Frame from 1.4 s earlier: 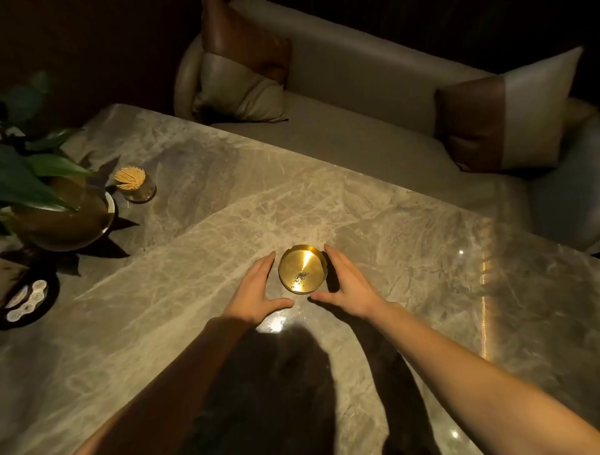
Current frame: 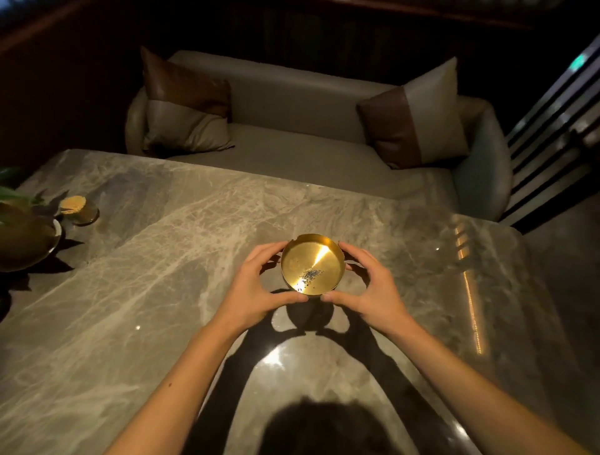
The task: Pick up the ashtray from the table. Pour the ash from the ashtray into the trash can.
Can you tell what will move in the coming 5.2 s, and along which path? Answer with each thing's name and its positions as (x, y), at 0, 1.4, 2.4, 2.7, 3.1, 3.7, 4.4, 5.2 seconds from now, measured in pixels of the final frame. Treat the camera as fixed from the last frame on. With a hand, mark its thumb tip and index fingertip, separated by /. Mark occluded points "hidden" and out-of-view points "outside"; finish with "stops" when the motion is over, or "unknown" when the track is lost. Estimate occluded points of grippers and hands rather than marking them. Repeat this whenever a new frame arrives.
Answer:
round gold ashtray: (312, 265) outside outside outside outside (556, 395) (515, 388) (490, 383)
left hand: (308, 301)/(292, 242) outside/(597, 287) outside outside outside (566, 408)/(542, 390) (515, 389)/(504, 389) (486, 377)/(479, 382)
right hand: (318, 298)/(333, 243) outside outside outside outside (571, 407)/(555, 389) (526, 390)/(519, 389) (494, 377)/(489, 383)

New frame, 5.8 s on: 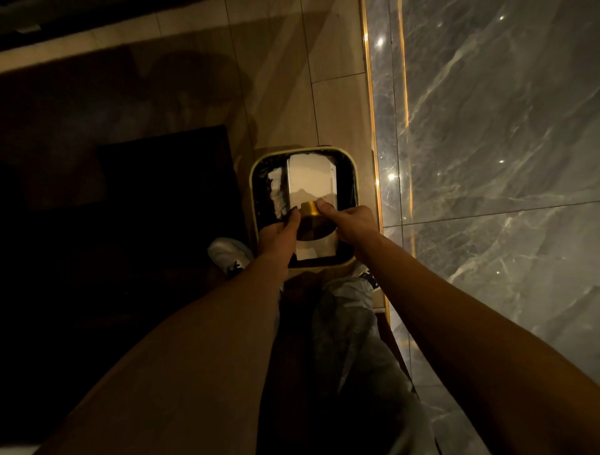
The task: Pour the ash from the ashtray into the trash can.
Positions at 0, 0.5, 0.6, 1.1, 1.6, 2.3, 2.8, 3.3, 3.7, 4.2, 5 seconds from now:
left hand: (297, 210)/(300, 226) (298, 200)/(288, 220) (298, 202)/(288, 220) (310, 256)/(307, 191) (317, 252)/(300, 194) (329, 255)/(302, 200) (334, 256)/(309, 198) (331, 257)/(305, 199) (330, 256)/(299, 197) (333, 256)/(304, 198) (338, 254)/(308, 195)
right hand: (319, 201)/(330, 218) (320, 196)/(334, 213) (321, 197)/(335, 214) (328, 196)/(333, 221) (340, 217)/(343, 209) (344, 249)/(323, 207) (332, 253)/(323, 212) (326, 251)/(319, 209) (325, 255)/(319, 214) (327, 257)/(321, 217) (334, 248)/(327, 212)

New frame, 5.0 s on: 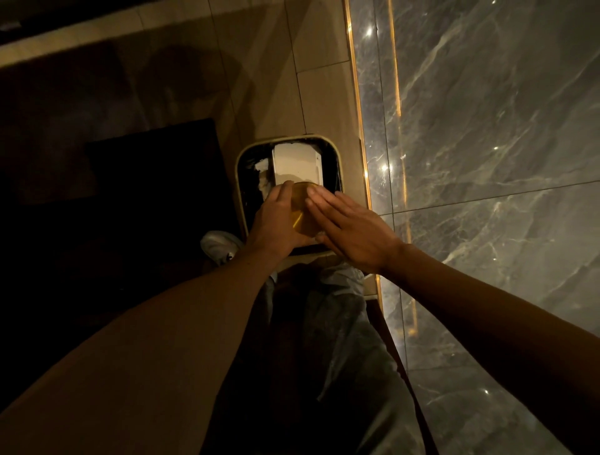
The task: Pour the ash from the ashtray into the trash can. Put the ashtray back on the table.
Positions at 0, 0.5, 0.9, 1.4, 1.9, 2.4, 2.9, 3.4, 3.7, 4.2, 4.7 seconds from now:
round gold ashtray: (302, 209) (306, 212) (306, 208) (318, 196) (337, 189) hidden hidden hidden hidden hidden hidden
left hand: (323, 239)/(292, 183) (317, 242)/(288, 184) (320, 226)/(286, 190) (302, 172)/(307, 185) (337, 232)/(309, 161) (377, 417)/(241, 43) unknown
right hand: (318, 233)/(311, 198) (319, 228)/(316, 186) (324, 213)/(318, 187) (340, 176)/(336, 182) (379, 160)/(367, 166) unknown

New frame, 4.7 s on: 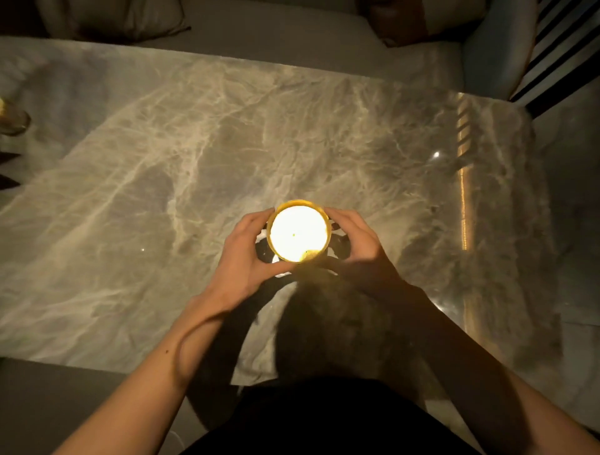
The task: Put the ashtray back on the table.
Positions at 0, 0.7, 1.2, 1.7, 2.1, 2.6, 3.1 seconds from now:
round gold ashtray: (299, 232) (224, 244) (75, 237) outside outside outside outside
left hand: (295, 266)/(275, 212) (233, 278)/(199, 225) (68, 270)/(45, 225) outside outside outside outside
right hand: (303, 258)/(317, 213) (240, 271)/(244, 220) (87, 263)/(100, 214) outside outside outside outside

